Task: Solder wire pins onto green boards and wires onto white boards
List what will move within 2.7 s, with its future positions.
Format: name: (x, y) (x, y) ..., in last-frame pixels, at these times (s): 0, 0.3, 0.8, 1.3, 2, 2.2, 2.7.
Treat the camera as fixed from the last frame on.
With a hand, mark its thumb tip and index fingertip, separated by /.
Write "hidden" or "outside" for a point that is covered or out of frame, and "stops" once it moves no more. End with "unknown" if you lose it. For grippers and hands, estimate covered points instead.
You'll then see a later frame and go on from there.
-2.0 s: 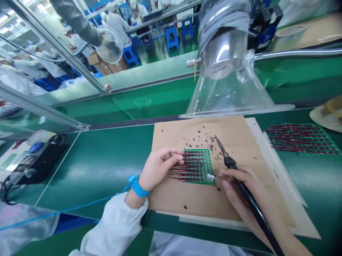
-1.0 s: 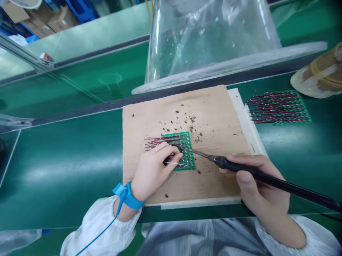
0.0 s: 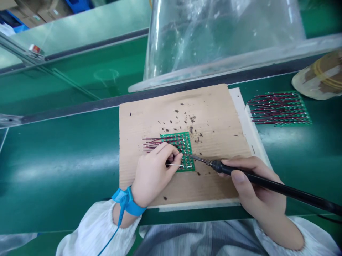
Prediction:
black soldering iron: (251, 176) (250, 177) (253, 176) (250, 176) (254, 174) (282, 158) outside
right hand: (227, 170)/(224, 164) (226, 172)/(223, 165) (231, 168)/(227, 163) (225, 170)/(222, 162) (238, 168)/(232, 162) (285, 151)/(264, 150) outside

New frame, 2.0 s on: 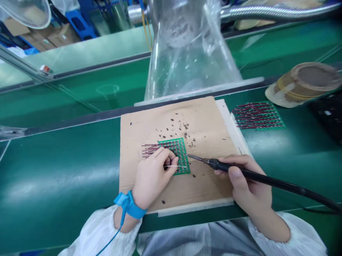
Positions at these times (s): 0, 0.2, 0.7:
black soldering iron: (238, 171) (258, 155) outside
right hand: (226, 166)/(220, 162) (259, 149)/(245, 149) outside

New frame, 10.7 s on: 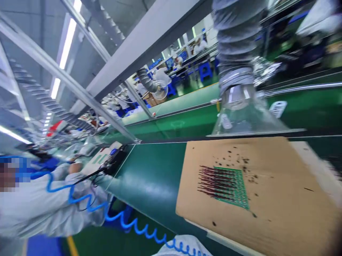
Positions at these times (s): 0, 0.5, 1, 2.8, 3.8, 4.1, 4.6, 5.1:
thin solder wire: hidden hidden hidden (184, 159) (193, 173) (193, 177) (194, 175) (193, 174)
white oval circuit board: (277, 109) (277, 109) (277, 109) (196, 125) (231, 165) (230, 165) (228, 163) (226, 166)
white oval circuit board: hidden outside outside hidden (237, 153) (233, 153) stops

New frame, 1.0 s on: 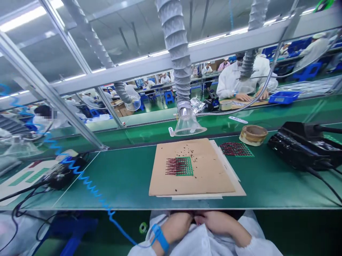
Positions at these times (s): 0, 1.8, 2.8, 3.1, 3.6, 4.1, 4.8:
thin solder wire: hidden (154, 158) (162, 163) (162, 167) (163, 165) (162, 163) (159, 168)
white oval circuit board: (171, 132) (164, 128) (183, 148) (182, 149) (182, 148) (181, 148) (179, 154)
white oval circuit board: (238, 119) hidden (187, 143) (186, 144) (186, 143) (185, 143) (183, 150)
white oval circuit board: hidden hidden (210, 126) (212, 125) hidden hidden (193, 159)
left hand: (198, 226)/(199, 228) (162, 135)/(162, 133) (181, 153)/(190, 150) (181, 152)/(188, 151) (181, 150)/(186, 144) (181, 149)/(185, 145) (179, 155)/(185, 151)

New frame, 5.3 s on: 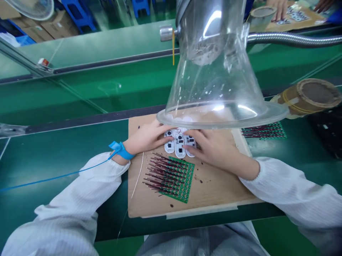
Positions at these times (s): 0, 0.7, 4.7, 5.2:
green board with red and black wires: (173, 177) (176, 186) (181, 184) (181, 184)
left hand: (172, 139)/(178, 126) (175, 148)/(180, 132) unknown
right hand: (183, 151)/(181, 141) (186, 199)/(181, 194) (233, 134)/(230, 139) (222, 139)/(222, 141)

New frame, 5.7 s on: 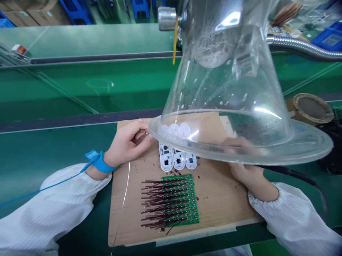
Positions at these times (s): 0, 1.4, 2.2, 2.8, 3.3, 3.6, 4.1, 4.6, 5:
black soldering iron: (243, 156) (228, 157) (222, 158) (219, 154) (210, 155) (210, 154) (210, 155) (207, 156) (207, 155)
thin solder wire: hidden (129, 167) (129, 167) (121, 167) stops
right hand: (223, 150)/(223, 151) (218, 153)/(215, 159) (211, 158)/(208, 150) (210, 147)/(207, 146) (197, 152)/(196, 150) (198, 151)/(197, 149) (199, 154)/(197, 148) (195, 157)/(193, 147) (195, 156)/(193, 147)

